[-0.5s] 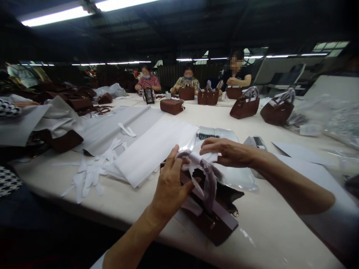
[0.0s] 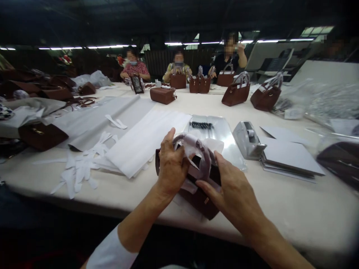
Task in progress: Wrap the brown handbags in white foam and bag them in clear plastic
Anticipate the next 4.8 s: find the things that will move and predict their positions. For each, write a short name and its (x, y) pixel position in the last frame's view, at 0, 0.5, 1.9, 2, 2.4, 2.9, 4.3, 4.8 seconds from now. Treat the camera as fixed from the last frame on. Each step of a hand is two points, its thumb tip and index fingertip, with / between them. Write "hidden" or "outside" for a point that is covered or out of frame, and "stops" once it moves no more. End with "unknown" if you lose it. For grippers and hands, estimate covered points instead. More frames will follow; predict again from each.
brown handbag: (194, 183) (188, 182) (196, 176) (190, 176) (183, 174) (186, 169) hidden (188, 180)
white foam sheet: (199, 153) (176, 193) (207, 163) (208, 162) (209, 143) (211, 155) hidden (196, 163)
piece of clear tape: hidden hidden hidden hidden hidden hidden (264, 142) (261, 155)
left hand: (190, 154)/(189, 148) (152, 235)/(159, 229) (196, 180)/(197, 182) (196, 180)/(196, 181) (216, 107)/(217, 98) (234, 177)/(235, 175) unknown
right hand: (203, 181)/(216, 151) (204, 173)/(212, 163) (222, 150)/(222, 142) (225, 193)/(218, 172) (223, 186)/(220, 179) (227, 176)/(226, 172) (266, 140)/(269, 140) (258, 153)/(262, 156)

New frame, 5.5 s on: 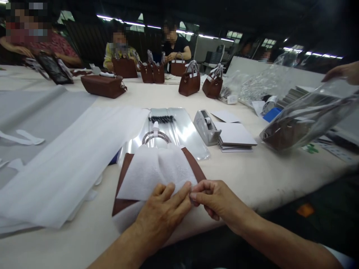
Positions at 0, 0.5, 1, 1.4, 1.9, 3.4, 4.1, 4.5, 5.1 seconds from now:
brown handbag: (157, 182) (158, 182) (160, 182) (159, 182) (161, 188) (160, 186) (157, 184) (159, 184) (162, 183)
white foam sheet: (154, 173) (156, 175) (159, 175) (157, 176) (157, 183) (155, 184) (154, 183) (157, 183) (160, 182)
piece of clear tape: (191, 194) (195, 200) (196, 200) hidden hidden hidden hidden hidden hidden
piece of clear tape: hidden hidden hidden hidden hidden hidden hidden (214, 129) (217, 144)
left hand: (185, 205)/(190, 200) (184, 207)/(195, 197) (183, 209)/(195, 199) (183, 214)/(195, 206) (115, 231)/(106, 218) (119, 227)/(122, 213) (120, 229)/(132, 221) unknown
right hand: (191, 195)/(194, 196) (196, 197)/(201, 206) (197, 199)/(198, 207) (212, 209)/(216, 224) (135, 201)/(137, 165) (139, 222)/(120, 218) (169, 180)/(160, 175) (216, 119)/(216, 122) (216, 140)/(219, 142)

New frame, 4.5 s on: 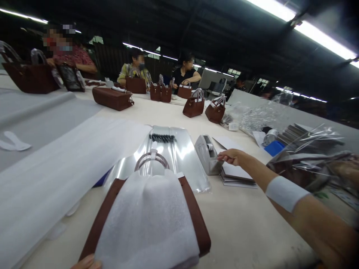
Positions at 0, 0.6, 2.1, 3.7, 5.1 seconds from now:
brown handbag: (148, 230) (152, 228) (153, 231) outside hidden
white foam sheet: (145, 228) (150, 226) (151, 228) outside hidden
piece of clear tape: (217, 158) (220, 177) hidden hidden hidden
right hand: (220, 148)/(219, 151) (220, 173)/(223, 176) unknown

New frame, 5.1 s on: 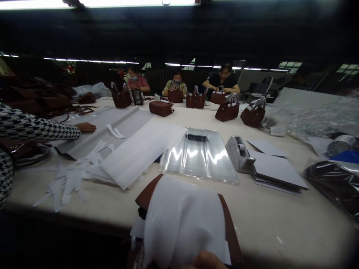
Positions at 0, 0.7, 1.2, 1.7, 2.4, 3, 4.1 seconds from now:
dark blue phone: (158, 159) (158, 159) (158, 159) (158, 159) (161, 147) (163, 143) (163, 143)

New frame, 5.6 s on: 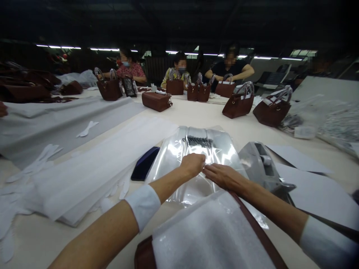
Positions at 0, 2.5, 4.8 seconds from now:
brown handbag: (208, 239) (205, 268) (226, 235)
white foam sheet: (208, 238) outside (231, 255)
clear printed plastic bag: (199, 164) hidden (193, 184)
right hand: (209, 175)/(205, 173) outside outside

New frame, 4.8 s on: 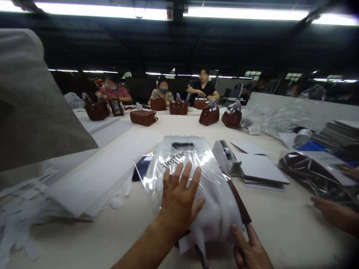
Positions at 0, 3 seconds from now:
brown handbag: (210, 209) (171, 188)
clear printed plastic bag: (182, 179) (162, 177)

